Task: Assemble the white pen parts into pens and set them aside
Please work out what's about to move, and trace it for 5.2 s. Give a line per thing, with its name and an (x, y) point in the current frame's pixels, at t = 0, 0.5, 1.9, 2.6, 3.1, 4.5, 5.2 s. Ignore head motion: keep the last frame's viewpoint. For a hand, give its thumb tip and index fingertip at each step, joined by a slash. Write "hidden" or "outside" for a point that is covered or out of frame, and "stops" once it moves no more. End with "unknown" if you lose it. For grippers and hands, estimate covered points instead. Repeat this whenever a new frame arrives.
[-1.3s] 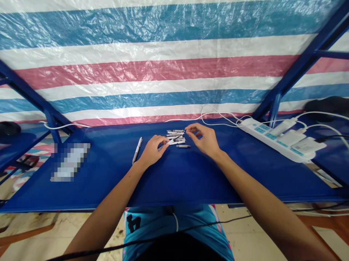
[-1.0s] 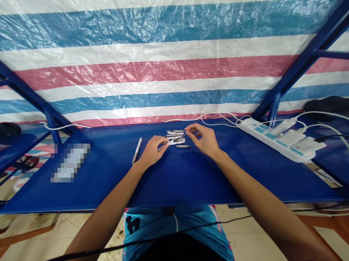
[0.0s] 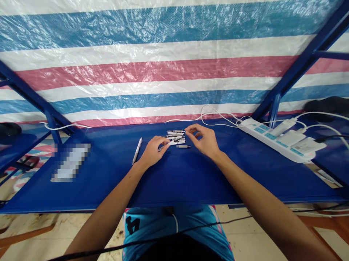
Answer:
right hand: (185, 132)/(183, 132) (185, 132)/(183, 132) (184, 132)/(183, 133) (184, 132)/(182, 133) (182, 136)/(180, 136) (182, 145)/(182, 146) (181, 149)/(180, 151)

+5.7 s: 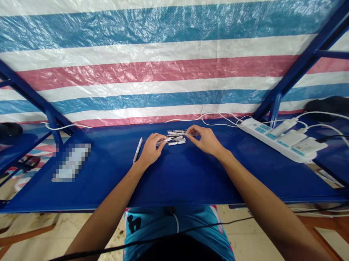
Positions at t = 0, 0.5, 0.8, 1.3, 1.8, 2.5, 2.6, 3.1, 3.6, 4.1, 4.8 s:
gray pen grip section: (190, 135) (190, 134) (189, 134) (188, 137) (184, 141) stops
left hand: (166, 140)/(168, 140) (164, 140)/(167, 140) (164, 139)/(167, 140) (166, 141)/(168, 141) (167, 143)/(170, 143) stops
right hand: (186, 136)/(185, 136) (186, 136)/(186, 136) (185, 135)/(185, 136) (185, 138)/(184, 138) (182, 142)/(180, 142) (179, 143)/(178, 145) (179, 143)/(179, 145) (178, 144)/(178, 146) (180, 145)/(176, 145) (179, 145)/(175, 143) (178, 146)/(179, 144)

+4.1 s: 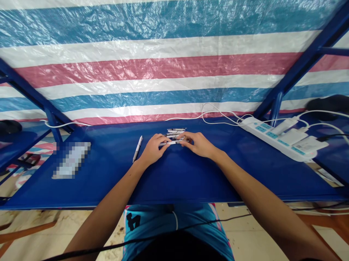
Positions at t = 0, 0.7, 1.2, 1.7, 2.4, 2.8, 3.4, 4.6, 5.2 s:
right hand: (179, 143)/(175, 142) (178, 144)/(178, 142) (178, 143)/(181, 144) (179, 142)/(182, 144) (179, 141)/(184, 145) (179, 143)/(183, 145) (179, 142)/(184, 147) (179, 141)/(184, 148) (179, 146)/(180, 144)

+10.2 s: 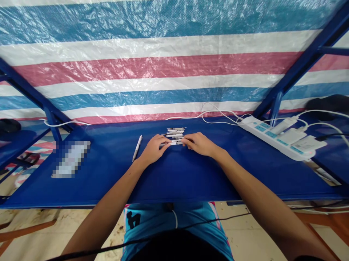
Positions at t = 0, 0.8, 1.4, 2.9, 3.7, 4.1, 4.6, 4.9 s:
right hand: (179, 140)/(183, 147) (179, 145)/(181, 143) (179, 141)/(183, 147) (179, 146)/(181, 144) (178, 148)/(179, 142) (178, 147)/(179, 143) (179, 146)/(180, 143) (178, 142)/(183, 147)

